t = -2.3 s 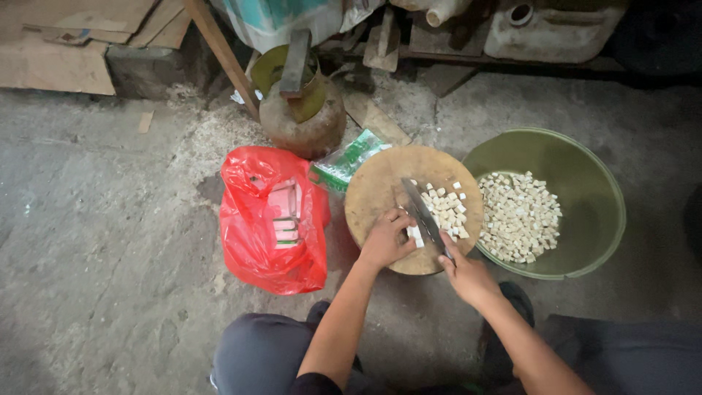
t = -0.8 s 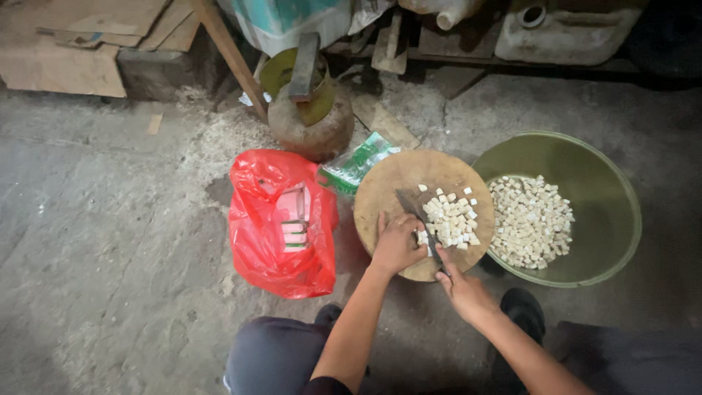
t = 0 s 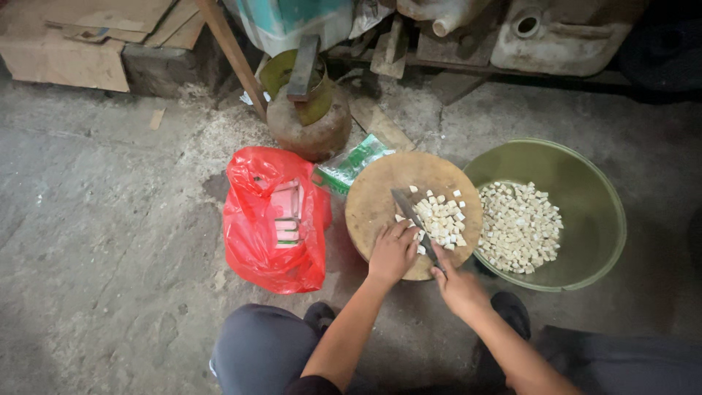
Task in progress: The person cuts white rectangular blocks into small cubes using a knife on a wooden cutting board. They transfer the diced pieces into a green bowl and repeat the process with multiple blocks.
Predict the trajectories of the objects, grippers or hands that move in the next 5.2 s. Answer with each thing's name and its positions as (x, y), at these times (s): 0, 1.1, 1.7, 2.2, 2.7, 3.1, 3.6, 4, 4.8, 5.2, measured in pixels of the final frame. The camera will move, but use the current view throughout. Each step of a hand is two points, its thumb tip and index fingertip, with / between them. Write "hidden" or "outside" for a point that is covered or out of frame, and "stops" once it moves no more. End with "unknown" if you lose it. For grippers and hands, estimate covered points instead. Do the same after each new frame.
large kitchen knife: (419, 228) (613, 203) (582, 207) (519, 187) (505, 198) (501, 209) (503, 211) (497, 212) (489, 198) (497, 170)
batch of diced white cubes: (439, 221) (468, 218) hidden hidden hidden hidden hidden hidden hidden hidden
white rectangular block: hidden hidden hidden hidden hidden hidden hidden hidden (246, 206) (383, 240)
clear and green plastic wrapper: hidden hidden hidden hidden hidden hidden hidden hidden (246, 206) (383, 242)
left hand: (417, 244)/(417, 229) (469, 252)/(473, 190) (508, 162)/(503, 152) (304, 223)/(301, 233) (282, 243)/(282, 251) (282, 240)/(289, 252) (303, 218)/(298, 208) (296, 224)/(293, 211) (207, 195)/(201, 149) (378, 224)/(367, 195)
right hand: (431, 267)/(433, 238) (624, 277)/(644, 242) (594, 262)/(611, 230) (541, 246)/(543, 225) (522, 247)/(527, 230) (524, 257)/(530, 238) (527, 258)/(531, 238) (521, 257)/(528, 239) (496, 229)/(499, 207) (494, 229)/(484, 236)

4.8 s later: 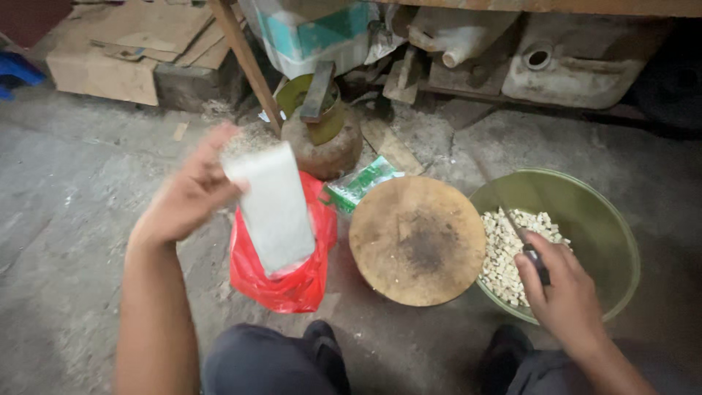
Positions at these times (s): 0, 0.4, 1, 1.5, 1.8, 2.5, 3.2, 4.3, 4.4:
large kitchen knife: (514, 225) (527, 208) (473, 200) (462, 208) (424, 208) (438, 180) (467, 161) (383, 197) (383, 205)
white rectangular block: (272, 208) (401, 256) (418, 285) (429, 285) (421, 283) (443, 267) (457, 218) (437, 206) (450, 210)
clear and green plastic wrapper: (272, 208) (401, 258) (418, 287) (429, 287) (421, 285) (443, 266) (457, 218) (438, 206) (451, 209)
left hand: (237, 195)/(238, 152) (398, 239)/(390, 209) (427, 277)/(422, 247) (436, 265)/(431, 241) (428, 259)/(424, 238) (404, 233)/(438, 232) (430, 240)/(430, 222) (413, 224)/(418, 212) (399, 227)/(430, 216)
right hand: (520, 258)/(525, 235) (517, 257)/(506, 263) (443, 285)/(489, 256) (456, 277)/(473, 260) (447, 297)/(469, 283) (476, 255)/(475, 280) (456, 258)/(459, 266) (417, 293)/(425, 298) (424, 286)/(423, 285)

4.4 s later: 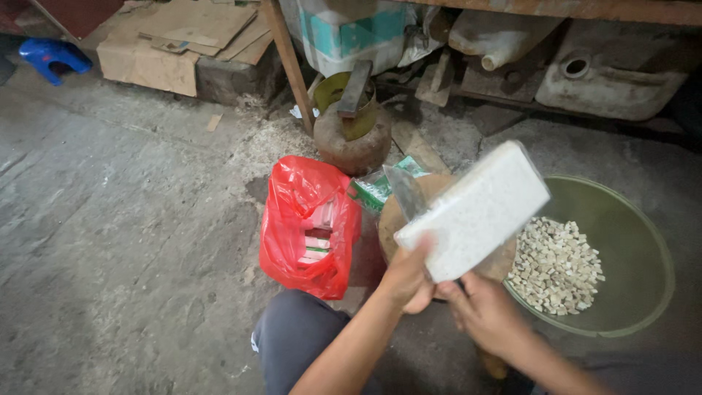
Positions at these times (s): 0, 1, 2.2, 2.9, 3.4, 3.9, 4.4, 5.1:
large kitchen knife: (410, 203) (459, 282) (463, 232) (463, 232) (463, 232) (463, 232) (477, 235) (482, 260)
white rectangular block: (474, 211) (330, 195) (425, 232) (470, 286) (432, 244) (429, 249) (429, 249) (439, 245)
clear and green plastic wrapper: (474, 211) (334, 202) (424, 278) (545, 223) (606, 226) (440, 154) (369, 176) (390, 184)
left hand: (423, 226)/(451, 217) (297, 206)/(334, 166) (412, 215)/(403, 206) (469, 260)/(479, 237) (446, 222)/(418, 197) (427, 174)/(423, 155) (409, 206)/(373, 193) (435, 264)/(421, 253)
right hand: (444, 285)/(442, 285) (492, 303)/(491, 303) (457, 314)/(458, 315) (568, 206)/(554, 209) (660, 214)/(654, 211) (518, 237)/(521, 229) (487, 285)/(487, 254) (497, 303)/(504, 280)

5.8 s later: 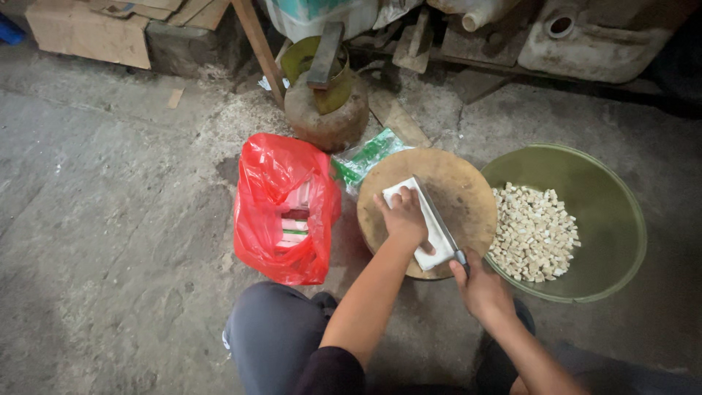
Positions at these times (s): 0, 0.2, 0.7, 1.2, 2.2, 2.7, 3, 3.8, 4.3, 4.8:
large kitchen knife: (445, 230) (443, 227) (439, 218) (493, 329) (438, 226) (510, 308) (445, 241) (486, 330) (431, 244) (423, 235)
left hand: (432, 258)/(410, 187) (430, 258)/(410, 189) (431, 258)/(412, 185) (430, 259)/(416, 194) (432, 261)/(414, 187) (428, 264)/(405, 194) (428, 266)/(403, 194) (424, 266)/(403, 193) (427, 273)/(397, 198) (425, 267)/(402, 191)
right hand: (453, 262)/(466, 248) (452, 266)/(466, 251) (454, 256)/(467, 253) (512, 355)/(522, 339) (440, 254)/(452, 251) (527, 347)/(537, 341) (454, 272)/(467, 269) (506, 372)/(513, 358) (440, 273)/(451, 268) (430, 260)/(443, 255)

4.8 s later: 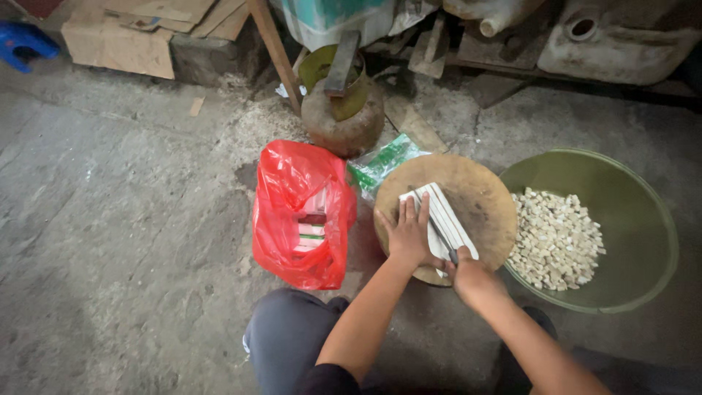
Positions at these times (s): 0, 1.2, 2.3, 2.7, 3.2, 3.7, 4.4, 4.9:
large kitchen knife: (443, 239) (438, 240) (549, 285) (529, 249) (498, 226) (499, 226) (484, 211) (490, 218)
left hand: (444, 270)/(420, 193) (445, 270)/(408, 199) (444, 223)/(460, 213) (447, 245)/(438, 213) (485, 249)/(481, 207) (482, 245)/(484, 216) (477, 244)/(480, 216) (477, 245)/(478, 219)
right hand: (449, 263)/(463, 258) (450, 275)/(463, 271) (556, 354)/(578, 328) (535, 287)/(548, 266) (506, 268)/(511, 244) (509, 272)/(512, 247) (493, 252)/(496, 228) (501, 265)/(506, 240)

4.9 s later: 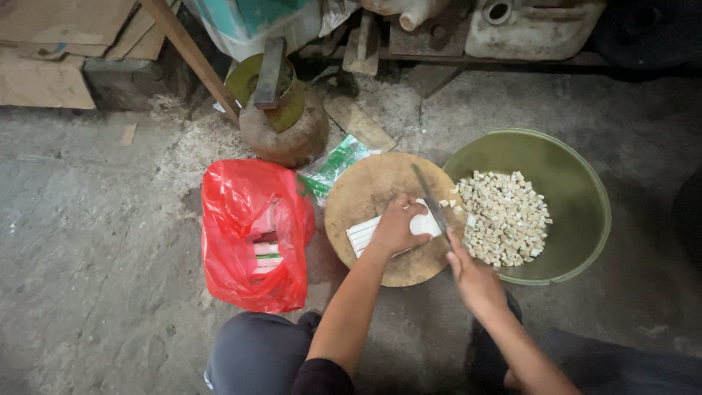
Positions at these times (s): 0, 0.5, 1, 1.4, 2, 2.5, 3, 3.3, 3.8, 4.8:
large kitchen knife: (435, 211) (423, 208) (444, 216) (428, 218) (453, 212) (423, 216) (463, 211) (457, 218) (423, 223) (413, 215)
left hand: (427, 239)/(425, 213) (427, 237)/(423, 211) (422, 242)/(420, 214) (421, 244)/(420, 215) (419, 243)/(417, 217) (420, 242)/(417, 216) (423, 240)/(418, 215) (417, 244)/(417, 213) (415, 242)/(414, 215) (414, 244)/(409, 219)
right hand: (451, 255)/(453, 230) (436, 248)/(436, 224) (455, 250)/(459, 225) (444, 264)/(444, 235) (456, 237)/(460, 214) (435, 262)/(437, 234) (470, 247)/(478, 227) (467, 255)/(473, 229) (436, 270)/(439, 239) (425, 261)/(427, 234)

